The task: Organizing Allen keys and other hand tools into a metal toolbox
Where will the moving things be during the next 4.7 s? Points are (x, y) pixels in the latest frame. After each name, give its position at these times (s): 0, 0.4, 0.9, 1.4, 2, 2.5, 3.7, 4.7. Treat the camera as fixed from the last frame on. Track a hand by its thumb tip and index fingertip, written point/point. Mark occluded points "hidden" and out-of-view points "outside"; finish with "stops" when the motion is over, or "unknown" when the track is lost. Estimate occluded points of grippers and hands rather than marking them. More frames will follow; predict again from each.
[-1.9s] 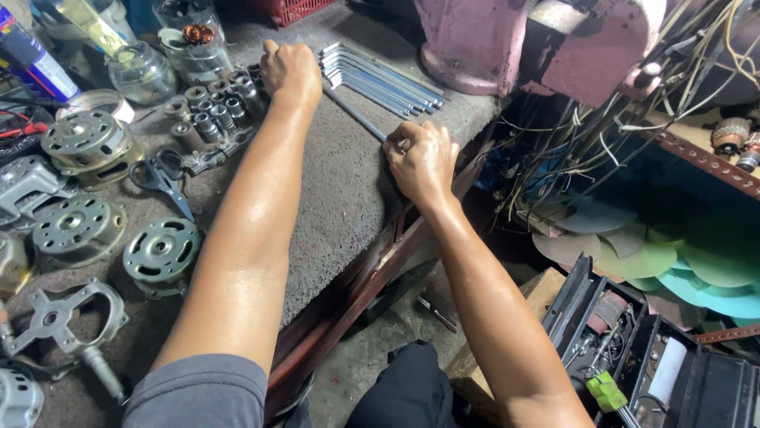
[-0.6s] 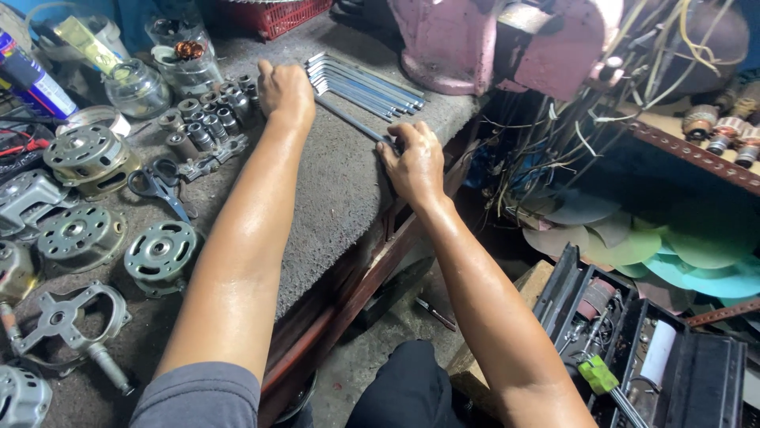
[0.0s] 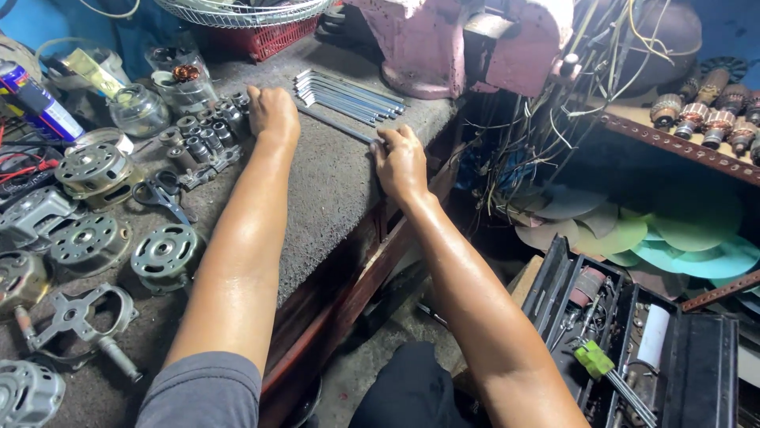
long silver Allen key: hidden hidden hidden hidden hidden (566, 345) (549, 321) (574, 298)
left hand: (279, 107)/(278, 106) (414, 108)/(414, 112) (559, 291)/(566, 281) (569, 349)/(566, 338) (556, 346)/(557, 342) (559, 348)/(561, 346) (519, 302)/(521, 299) (573, 307)/(585, 301)
right hand: (373, 148)/(376, 135) (440, 174)/(441, 154) (561, 302)/(564, 291) (611, 397)/(621, 383) (611, 398)/(614, 376) (610, 399)/(604, 373) (570, 372)/(588, 347) (584, 300)/(571, 294)

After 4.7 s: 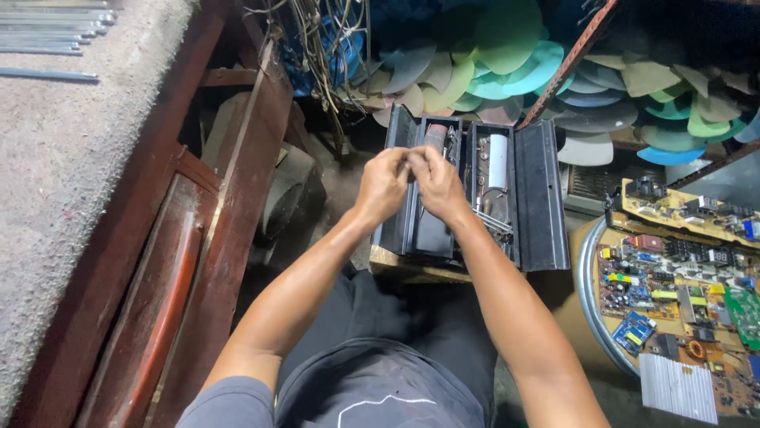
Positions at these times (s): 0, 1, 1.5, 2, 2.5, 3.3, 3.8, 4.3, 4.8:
long silver Allen key: (408, 158) (385, 137) (237, 78) (114, 83) (90, 84) (96, 87) (100, 90) (103, 86) (78, 86)
left hand: (408, 167)/(417, 157) (324, 126)/(319, 121) (124, 69)/(124, 71) outside outside outside outside outside (165, 42)/(144, 23)
right hand: (416, 156)/(408, 155) (432, 174)/(429, 173) (283, 124)/(282, 116) (138, 114)/(140, 109) (110, 106)/(119, 97) (104, 104)/(113, 94) (104, 106)/(112, 96) (103, 104)/(111, 88) (235, 109)/(238, 102)

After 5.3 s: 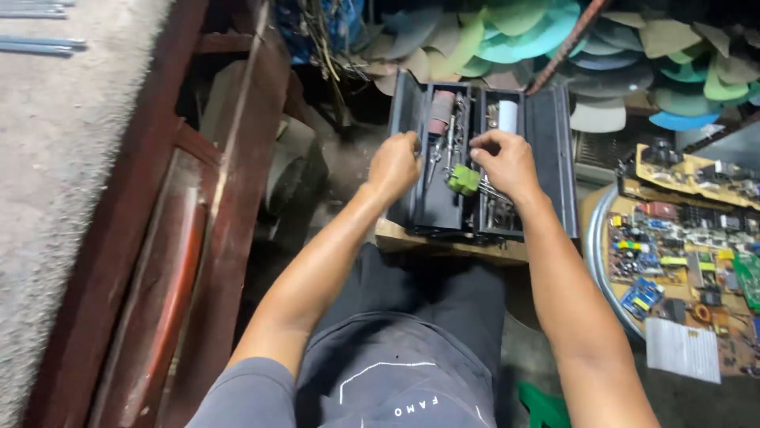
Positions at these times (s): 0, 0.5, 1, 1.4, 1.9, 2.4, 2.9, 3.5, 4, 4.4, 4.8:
long silver Allen key: hidden hidden (451, 179) (434, 164) (411, 142) (439, 168) (433, 171) (428, 181) (439, 175) (429, 173) (362, 136)
left hand: (419, 160)/(415, 153) (436, 186)/(443, 171) (448, 176)/(448, 177) (409, 154)/(408, 153) (369, 145)/(372, 144) (429, 171)/(433, 165) (432, 177)/(413, 161) (402, 141)/(409, 150) (405, 161)/(409, 146) (381, 166)/(380, 157) (299, 120)/(301, 111)
right hand: (474, 156)/(474, 146) (465, 201)/(472, 170) (465, 198)/(470, 170) (465, 199)/(470, 172) (462, 198)/(474, 162) (453, 175)/(450, 178) (456, 202)/(452, 203) (448, 210)/(441, 213) (484, 195)/(467, 203) (478, 191)/(473, 182) (418, 168)/(413, 161)

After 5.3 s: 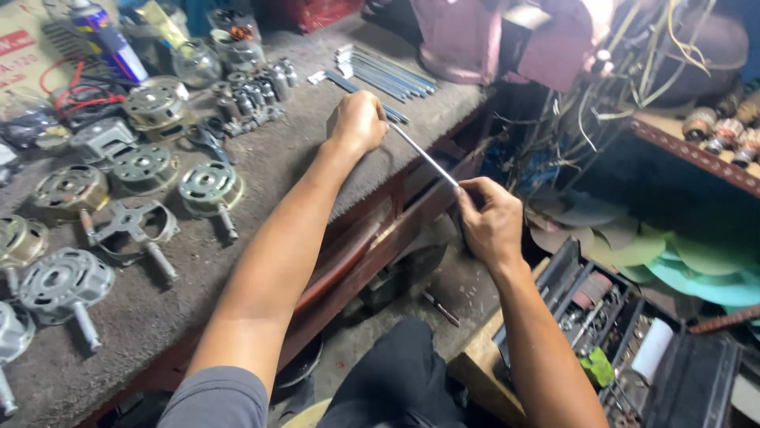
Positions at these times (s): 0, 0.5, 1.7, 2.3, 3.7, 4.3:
long silver Allen key: (424, 155) (365, 125) (353, 110) (352, 109) hidden hidden
left hand: (382, 127)/(386, 126) (331, 109)/(330, 103) (321, 94)/(326, 95) (312, 88)/(319, 90) (565, 349)/(567, 339) (578, 350)/(575, 352)
right hand: (458, 193)/(457, 187) (399, 156)/(400, 151) (379, 131)/(386, 129) (376, 130)/(384, 117) (583, 364)/(591, 359) (580, 378)/(606, 356)

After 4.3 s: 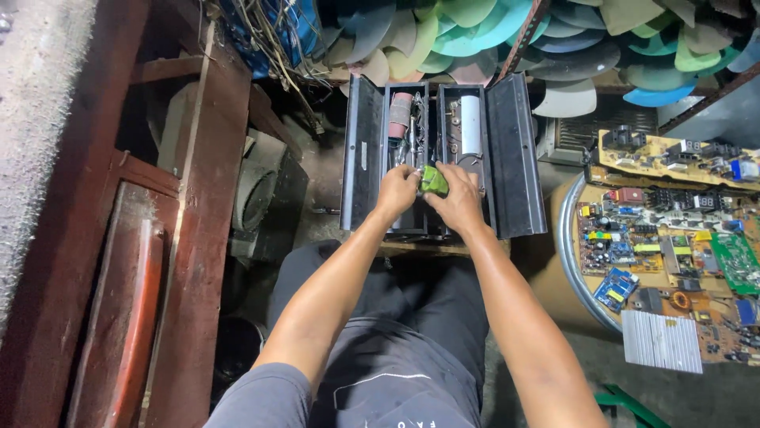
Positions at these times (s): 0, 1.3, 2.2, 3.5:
long silver Allen key: (418, 174) (410, 176) (375, 136) (379, 178)
left hand: (417, 174)/(418, 176) (391, 168)/(395, 171) (325, 132)/(335, 136) (368, 178)/(379, 175)
right hand: (426, 199)/(436, 165) (426, 200)/(432, 167) (427, 209)/(430, 173) (385, 181)/(384, 195)

